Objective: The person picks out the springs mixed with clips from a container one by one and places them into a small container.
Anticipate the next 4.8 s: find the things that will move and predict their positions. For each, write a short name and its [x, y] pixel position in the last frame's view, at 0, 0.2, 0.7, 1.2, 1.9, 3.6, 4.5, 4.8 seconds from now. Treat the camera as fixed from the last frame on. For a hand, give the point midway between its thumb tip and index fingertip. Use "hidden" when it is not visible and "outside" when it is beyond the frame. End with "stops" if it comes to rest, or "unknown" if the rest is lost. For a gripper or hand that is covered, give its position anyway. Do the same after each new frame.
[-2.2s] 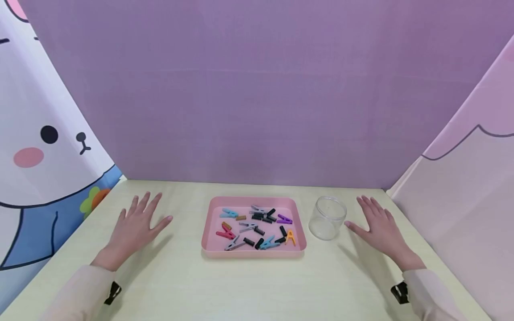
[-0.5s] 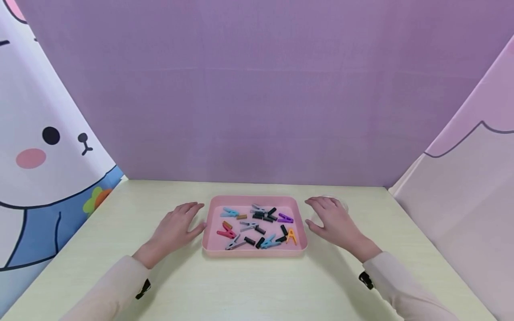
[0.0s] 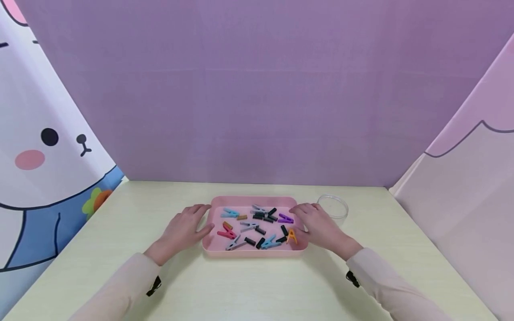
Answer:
small black spring: [284, 231] [284, 231] [284, 231] [284, 231] [283, 229] [288, 214] [314, 197] [321, 198]
right hand: [290, 221] [286, 223] [283, 227] [283, 230] [281, 230] [285, 219] [311, 200] [318, 200]

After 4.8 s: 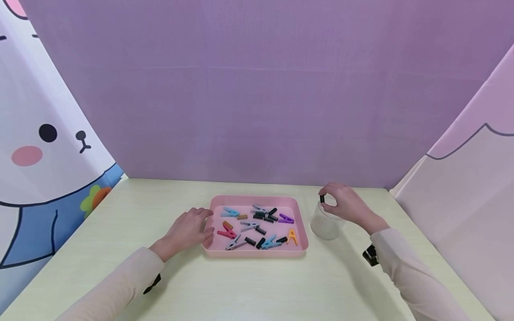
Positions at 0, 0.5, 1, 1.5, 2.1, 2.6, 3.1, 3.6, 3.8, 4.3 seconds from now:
small black spring: [322, 199] [328, 203] [328, 204] [321, 218] stops
right hand: [319, 201] [326, 205] [326, 206] [326, 205] [325, 203] [319, 200] [305, 210] [293, 223] [289, 227] [283, 238]

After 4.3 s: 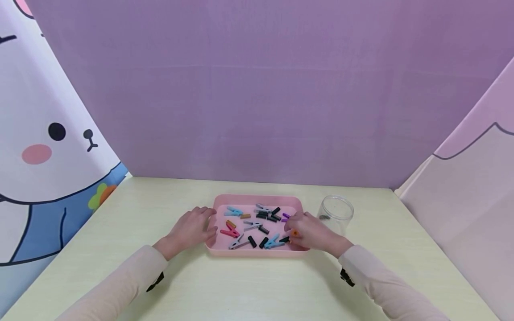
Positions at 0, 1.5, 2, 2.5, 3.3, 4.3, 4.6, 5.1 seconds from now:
small black spring: [285, 240] [284, 238] [286, 234] [294, 223] [315, 203] [332, 205] [333, 206] [338, 229]
right hand: [286, 238] [283, 242] [284, 238] [292, 226] [314, 207] [332, 208] stops

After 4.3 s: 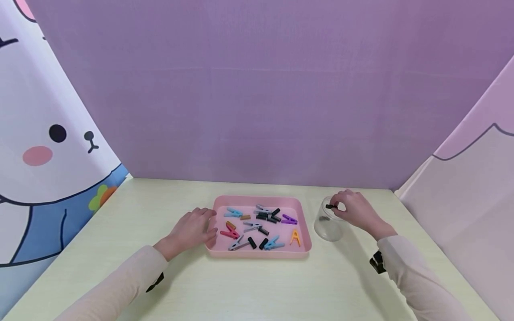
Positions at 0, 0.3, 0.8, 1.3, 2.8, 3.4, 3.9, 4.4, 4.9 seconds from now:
small black spring: [331, 206] [331, 207] [336, 232] stops
right hand: [331, 208] [331, 209] [331, 209] [330, 209] [300, 215] [283, 227] [272, 232] [265, 234] [264, 234]

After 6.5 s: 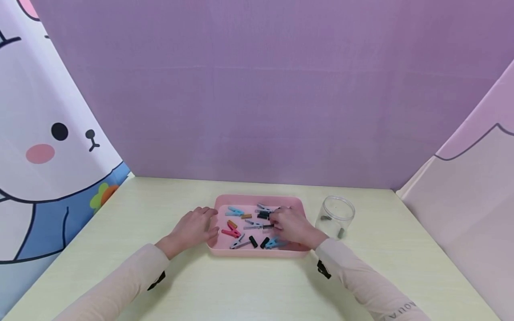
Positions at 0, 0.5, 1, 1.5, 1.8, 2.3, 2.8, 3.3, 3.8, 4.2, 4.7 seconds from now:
small black spring: [268, 226] [278, 218] [293, 207] [309, 199] [320, 198] [331, 201] [332, 209] [318, 220] stops
right hand: [270, 228] [280, 220] [297, 210] [315, 203] [326, 200] [339, 203] [337, 208] [336, 209] [335, 208] [335, 205] [325, 201]

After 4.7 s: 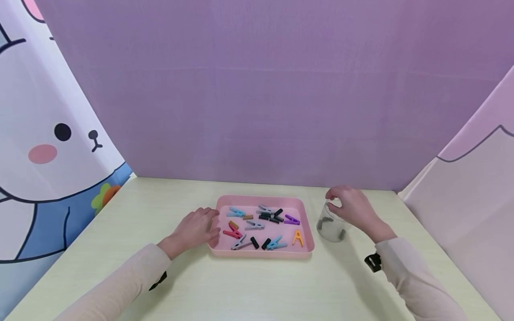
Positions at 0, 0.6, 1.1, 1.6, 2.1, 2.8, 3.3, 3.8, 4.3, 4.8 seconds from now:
small black spring: [266, 243] [266, 243] [266, 243] [266, 243] [266, 243] [265, 243] [265, 243] [265, 242] [270, 234] [284, 221]
right hand: [327, 202] [307, 214] [290, 226] [276, 234] [266, 237] [264, 240] [264, 242] [265, 241] [272, 235] [286, 223]

